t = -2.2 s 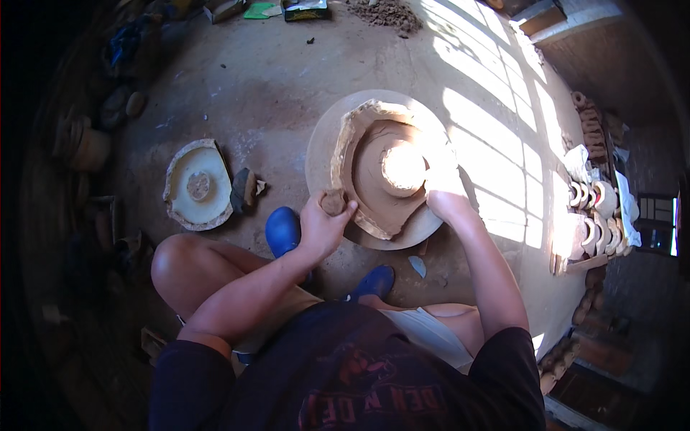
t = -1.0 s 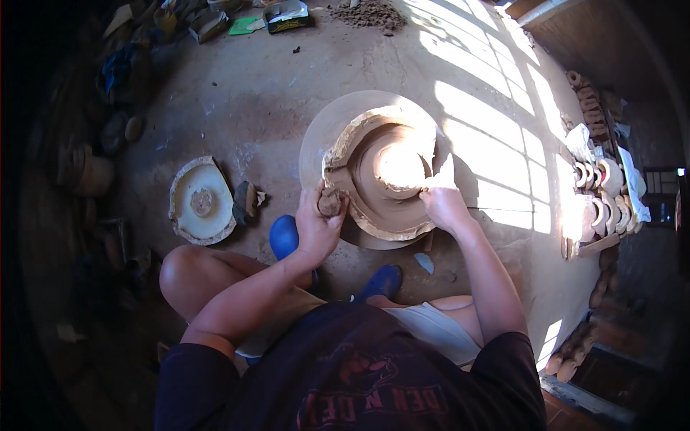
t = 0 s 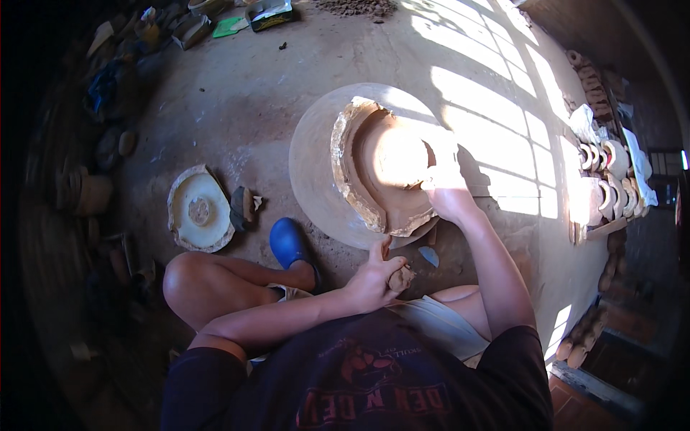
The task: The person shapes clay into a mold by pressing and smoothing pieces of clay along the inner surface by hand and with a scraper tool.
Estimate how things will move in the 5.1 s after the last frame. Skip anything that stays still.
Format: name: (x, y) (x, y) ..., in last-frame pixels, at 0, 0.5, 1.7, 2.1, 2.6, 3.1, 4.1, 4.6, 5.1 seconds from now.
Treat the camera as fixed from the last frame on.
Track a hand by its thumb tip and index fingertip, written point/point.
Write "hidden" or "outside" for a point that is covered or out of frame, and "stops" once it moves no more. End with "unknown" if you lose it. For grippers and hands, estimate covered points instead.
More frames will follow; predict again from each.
clay-lined plaster mold: (390, 166) (394, 167) (382, 147) (414, 160) (414, 160) (414, 160) (389, 152) (393, 163) (389, 169)
round turntable wheel: (368, 167) (372, 166) (357, 164) (386, 174) (386, 174) (386, 174) (373, 166) stops
lump of brown clay: (401, 279) (417, 275) (449, 202) (444, 229) (427, 238) (393, 245) hidden hidden hidden
pale blue scraper: (429, 255) (429, 255) (429, 255) (429, 255) (429, 255) (429, 255) (418, 255) (479, 184) (364, 145)
left hand: (407, 286)/(405, 262) (417, 277)/(423, 261) (450, 201)/(449, 197) (429, 253)/(441, 242) (397, 200)/(422, 223) (389, 198)/(413, 228) (338, 169)/(336, 186) (337, 155)/(337, 152) (341, 161)/(340, 157)
right hand: (428, 182)/(429, 180) (429, 187)/(426, 183) (378, 197)/(379, 192) (433, 228)/(444, 218) (413, 248)/(429, 232) (381, 275)/(404, 251) (423, 256)/(429, 243) (484, 175)/(483, 171) (373, 149)/(369, 150)

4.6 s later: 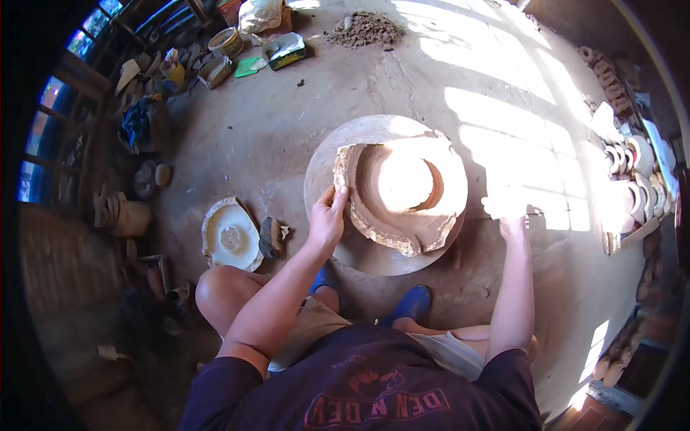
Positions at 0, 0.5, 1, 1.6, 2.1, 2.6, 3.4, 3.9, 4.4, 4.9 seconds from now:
clay-lined plaster mold: (399, 192) (397, 198) (402, 197) (395, 192) (397, 193) (400, 194) (398, 195) (398, 194) (389, 199) (384, 199)
pale blue scraper: (491, 205) (370, 177) (372, 174) hidden hidden hidden hidden hidden hidden hidden
left hand: (344, 189)/(348, 186) (349, 194)/(351, 189) (353, 192)/(355, 190) (355, 202)/(352, 197) (357, 203)/(356, 196) (351, 191)/(357, 193) (362, 218)/(365, 220) (357, 206)/(362, 208) (329, 185)/(326, 186) (365, 244)/(363, 249)
right hand: (495, 195)/(495, 191) (378, 181)/(376, 182) (379, 174)/(383, 173) (399, 177)/(400, 172) (374, 174)/(378, 173) (381, 214)/(387, 213) (374, 190)/(376, 188) (381, 224)/(383, 219) (399, 214)/(403, 225) (368, 216)/(372, 215)

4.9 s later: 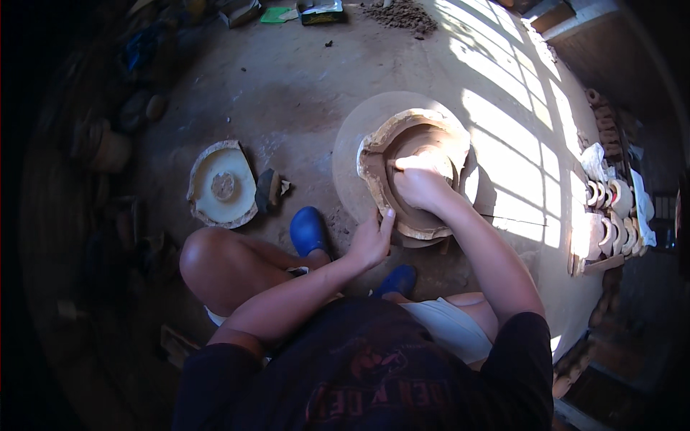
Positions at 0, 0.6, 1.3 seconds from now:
left hand: (389, 210)/(380, 215) (371, 184)/(368, 189) (361, 144)/(356, 146)
right hand: (398, 183)/(398, 183) (395, 202)/(396, 200) (408, 221)/(406, 216)

